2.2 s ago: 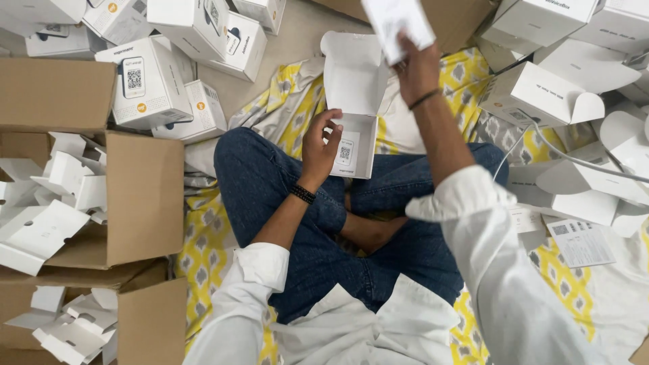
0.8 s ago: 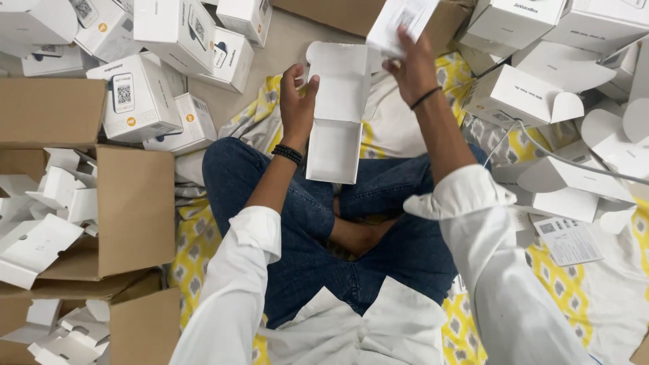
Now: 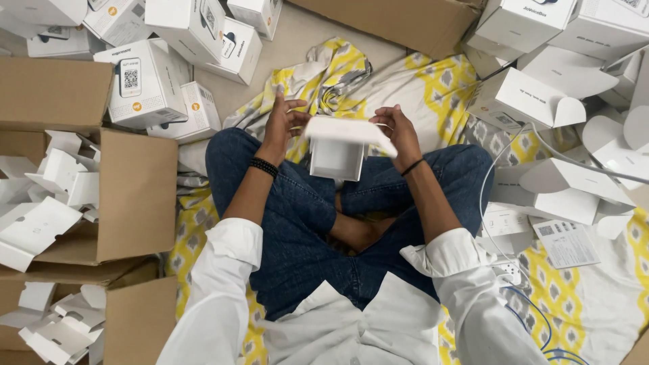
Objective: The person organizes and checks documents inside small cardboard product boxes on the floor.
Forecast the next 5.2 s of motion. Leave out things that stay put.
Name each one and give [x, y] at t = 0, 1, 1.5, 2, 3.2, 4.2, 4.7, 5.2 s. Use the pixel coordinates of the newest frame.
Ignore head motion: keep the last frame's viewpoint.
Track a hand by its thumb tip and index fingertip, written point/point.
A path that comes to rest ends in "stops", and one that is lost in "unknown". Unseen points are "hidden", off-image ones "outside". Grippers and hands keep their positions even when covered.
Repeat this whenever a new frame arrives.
white product box: [340, 145] [342, 156] [107, 99] hidden hidden hidden hidden hidden
white product box: [560, 191] [560, 191] hidden hidden [642, 213] [436, 85] [372, 106] [376, 126]
left hand: [280, 93]/[306, 105] [336, 132]/[329, 136] [7, 108]/[48, 84] outside [561, 215]/[571, 178] [402, 96]/[395, 70] [344, 112]/[345, 108] [353, 113]/[347, 110]
right hand: [397, 105]/[378, 114] [362, 139]/[366, 133] [301, 79]/[272, 78] [274, 118]/[255, 120] [631, 226]/outside [489, 142]/[485, 133] [442, 214]/[449, 207] [361, 157]/[358, 134]

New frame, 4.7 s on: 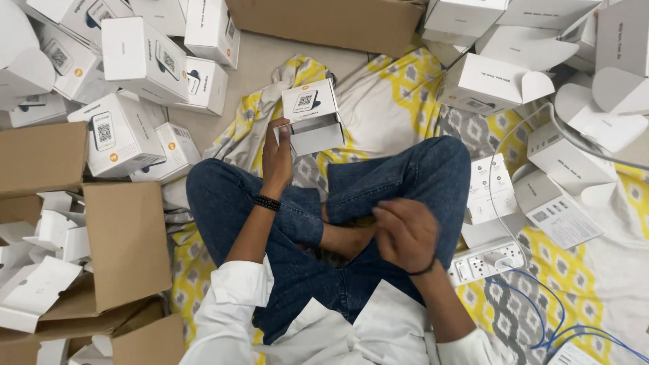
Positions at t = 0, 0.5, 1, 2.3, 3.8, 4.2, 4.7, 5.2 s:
white product box: [312, 117] [326, 134] [304, 111] stops
flat white cardboard insert: hidden hidden [305, 144] [56, 230] hidden hidden hidden hidden
folded white cardboard insert: hidden hidden hidden [233, 205] [217, 167] outside outside hidden
bunch of white leaflets and cards: hidden hidden hidden hidden [283, 174] [283, 174] [307, 160] [326, 149]
left hand: [286, 127]/[290, 123] [290, 128]/[289, 125] [285, 113]/[264, 88] [12, 276]/[34, 251] [228, 173]/[230, 172] outside/[9, 357] [122, 241]/[93, 239] [312, 143]/[315, 131]
right hand: [384, 214]/[384, 207] [322, 165]/[315, 143] [306, 161]/[304, 142] [134, 216]/[122, 167] [263, 140]/[261, 130] [44, 306]/[35, 293] [194, 166]/[188, 159] [355, 132]/[353, 128]

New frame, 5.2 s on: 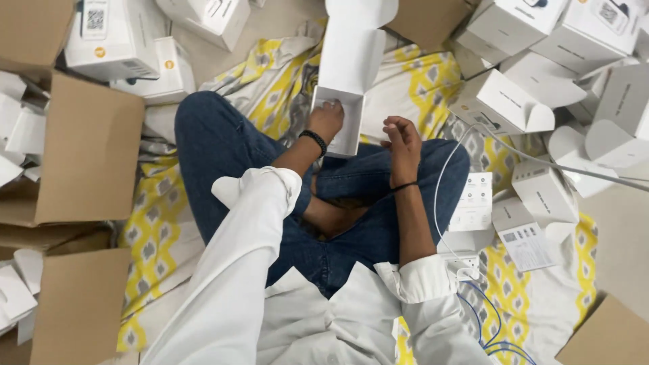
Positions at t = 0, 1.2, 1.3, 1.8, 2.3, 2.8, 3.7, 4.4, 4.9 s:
bunch of white leaflets and cards: [340, 132] [332, 142] [333, 143] [332, 142] [330, 140] [331, 140] [349, 128] [340, 137] [341, 134]
left hand: [328, 122]/[336, 111] [325, 141]/[333, 119] [328, 140]/[334, 119] [324, 151]/[332, 122] [323, 138]/[332, 122] [323, 139]/[335, 120] [288, 99]/[288, 95] [318, 115]/[322, 112] [312, 109]/[319, 108]
right hand: [390, 124]/[387, 120] [385, 127]/[380, 122] [384, 126]/[379, 122] [379, 124]/[374, 119] [378, 125]/[374, 121] [372, 125]/[369, 121] [376, 128]/[373, 121] [349, 136]/[349, 129] [357, 134]/[365, 124]

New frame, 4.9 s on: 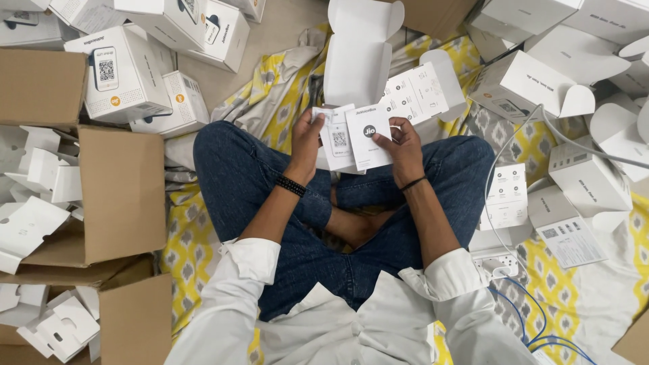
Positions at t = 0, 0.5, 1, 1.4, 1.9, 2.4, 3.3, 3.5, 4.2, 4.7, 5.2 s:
white product box: [355, 86] [355, 86] [355, 86] [344, 87] [350, 133] [344, 141] hidden hidden hidden hidden hidden
bunch of white leaflets and cards: [358, 136] [360, 141] [387, 54] hidden hidden hidden hidden hidden hidden hidden hidden
white product box: [421, 94] [421, 94] [421, 94] [421, 94] [421, 94] [421, 94] [421, 94] [421, 94] [408, 85] [388, 95] [350, 89]
left hand: [325, 117]/[332, 114] [324, 112]/[337, 110] [338, 84]/[339, 75] [321, 50]/[319, 49] [310, 107]/[317, 109] [327, 111]/[319, 111] unknown
right hand: [374, 135]/[381, 123] [369, 137]/[375, 122] [391, 47]/[393, 38] [388, 44]/[379, 54] [389, 115]/[377, 115] [365, 122]/[371, 112] [179, 126]/[170, 122] [275, 95]/[268, 92] [430, 91]/[439, 87] [373, 132]/[391, 119] [373, 152]/[369, 152]

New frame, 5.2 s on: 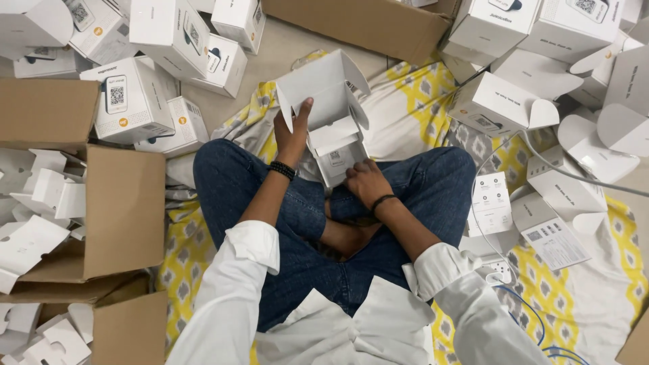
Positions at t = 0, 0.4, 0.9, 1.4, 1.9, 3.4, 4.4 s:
folded white cardboard insert: hidden hidden hidden hidden hidden [296, 192] [289, 127]
left hand: [312, 102]/[308, 107] [300, 84]/[295, 86] [307, 117]/[297, 106] [314, 149]/[311, 128] [326, 154]/[316, 123] [146, 182]/[141, 165] [295, 161]/[276, 141]
right hand: [354, 179]/[351, 180] [343, 170]/[336, 162] [345, 177]/[341, 155] [349, 161]/[338, 131] [347, 170]/[344, 129] [247, 157]/[242, 145] [322, 141]/[318, 129]

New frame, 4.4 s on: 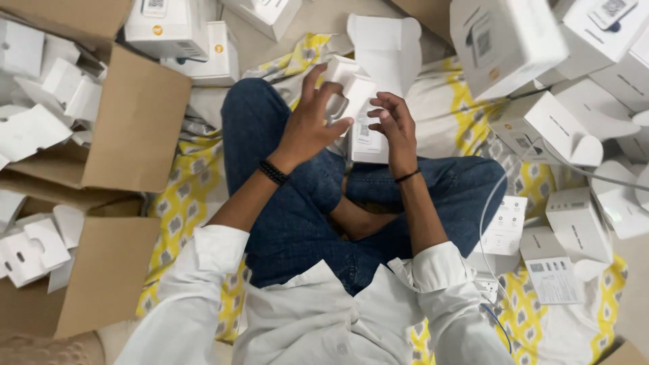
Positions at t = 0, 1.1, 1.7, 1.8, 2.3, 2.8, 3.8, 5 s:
folded white cardboard insert: [346, 86] [42, 219] stops
bunch of white leaflets and cards: [367, 137] [367, 137] [369, 139] [366, 141] [365, 140] [354, 140] [380, 118] [400, 129]
left hand: [348, 123]/[336, 95] [315, 105]/[308, 82] [373, 125]/[387, 118] [371, 126]/[383, 121] [376, 130]/[384, 129] [359, 125]/[362, 126] [365, 120]/[367, 119] [377, 119]/[373, 131]
right hand: [384, 111]/[381, 97] [373, 112]/[371, 107] [402, 150]/[402, 133] [400, 151]/[400, 133] [398, 153]/[399, 135] [397, 154]/[397, 134] [393, 131]/[388, 130] [405, 128]/[405, 124]

